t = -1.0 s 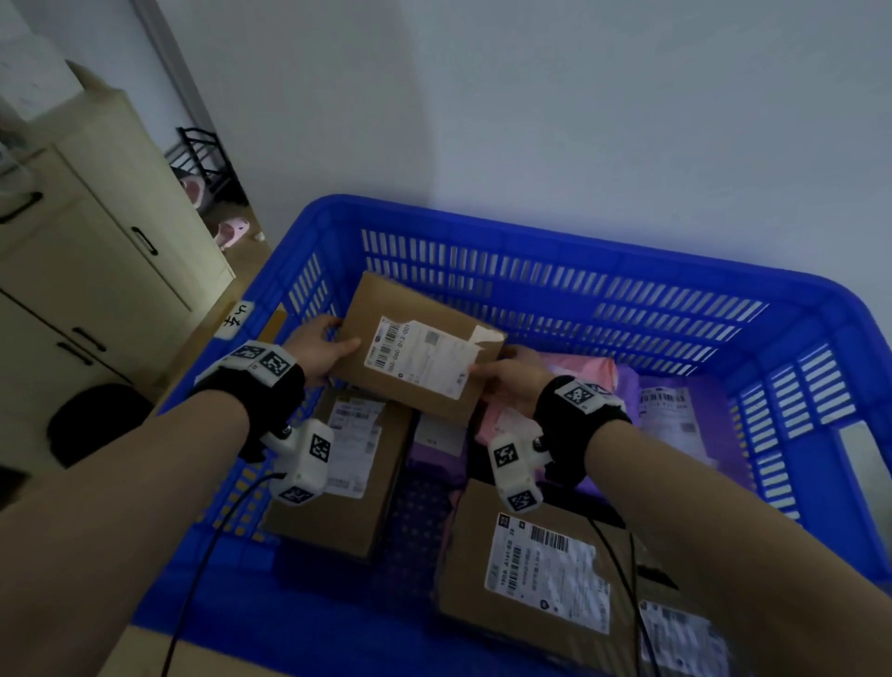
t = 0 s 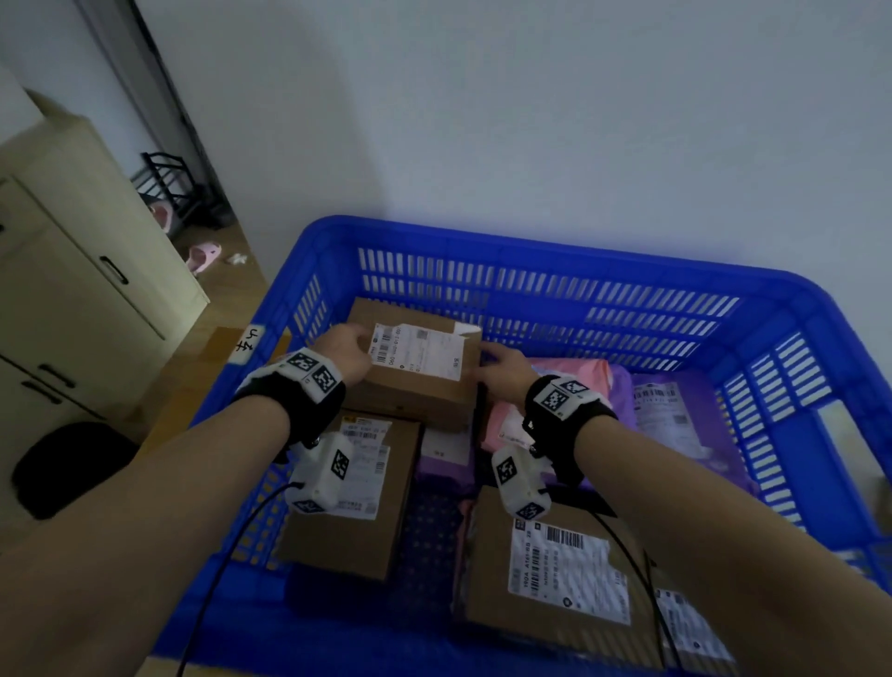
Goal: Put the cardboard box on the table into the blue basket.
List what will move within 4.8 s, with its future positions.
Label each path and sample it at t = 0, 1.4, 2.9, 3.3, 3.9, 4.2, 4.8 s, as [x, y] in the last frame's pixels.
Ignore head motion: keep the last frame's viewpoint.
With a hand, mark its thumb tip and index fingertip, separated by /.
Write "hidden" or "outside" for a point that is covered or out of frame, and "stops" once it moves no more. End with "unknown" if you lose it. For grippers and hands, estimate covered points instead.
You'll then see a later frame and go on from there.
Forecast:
cardboard box with white label and white corner patch: [413, 359] hidden hidden hidden [486, 388] stops
long cardboard box with notched white label: hidden outside outside outside [727, 276] [496, 328] [405, 426]
left hand: [372, 352]/[367, 329] outside outside outside [631, 331]/[609, 233] [447, 381]/[442, 290] [355, 449]/[372, 392]
right hand: [461, 374]/[469, 349] outside outside outside [745, 355]/[737, 308] [555, 379]/[549, 346] [465, 426]/[454, 433]

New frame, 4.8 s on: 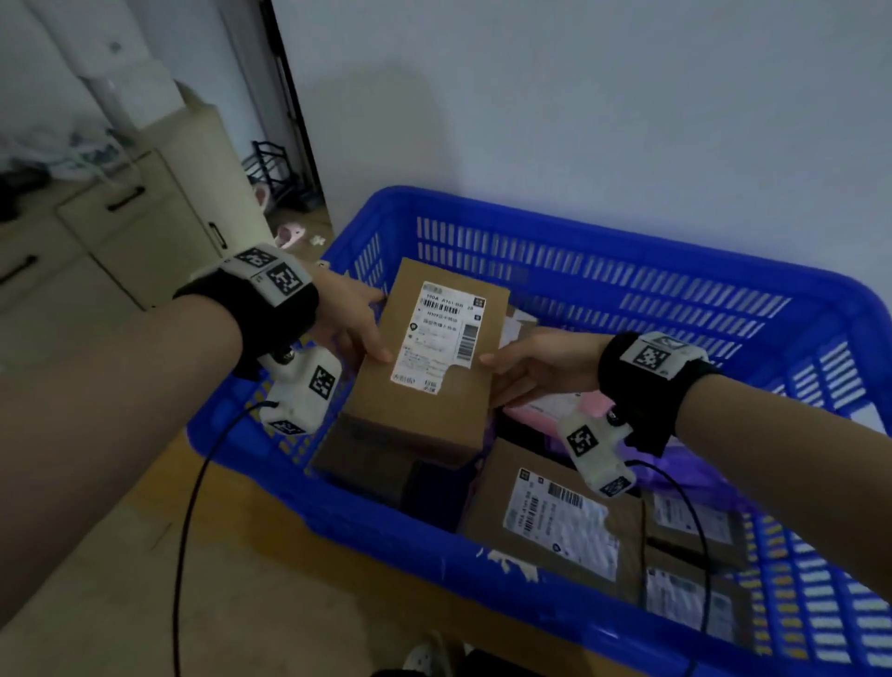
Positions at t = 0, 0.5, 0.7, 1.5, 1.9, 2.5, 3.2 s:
cardboard box with white label and white corner patch: [513, 329] [513, 329] [513, 329] [513, 329] [513, 329] [471, 300] [472, 303]
long cardboard box with notched white label: [429, 359] [410, 402] [405, 407] [391, 405] [384, 406] [390, 414] [390, 414]
left hand: [384, 363]/[406, 326] [375, 375]/[382, 357] [373, 381]/[374, 363] [377, 362]/[388, 320] [418, 361]/[418, 323] [459, 344]/[447, 315] [459, 360]/[456, 318]
right hand: [480, 364]/[472, 376] [476, 422]/[458, 420] [469, 434]/[445, 424] [424, 408]/[449, 350] [439, 401]/[445, 354] [484, 349]/[499, 344] [503, 361]/[504, 341]

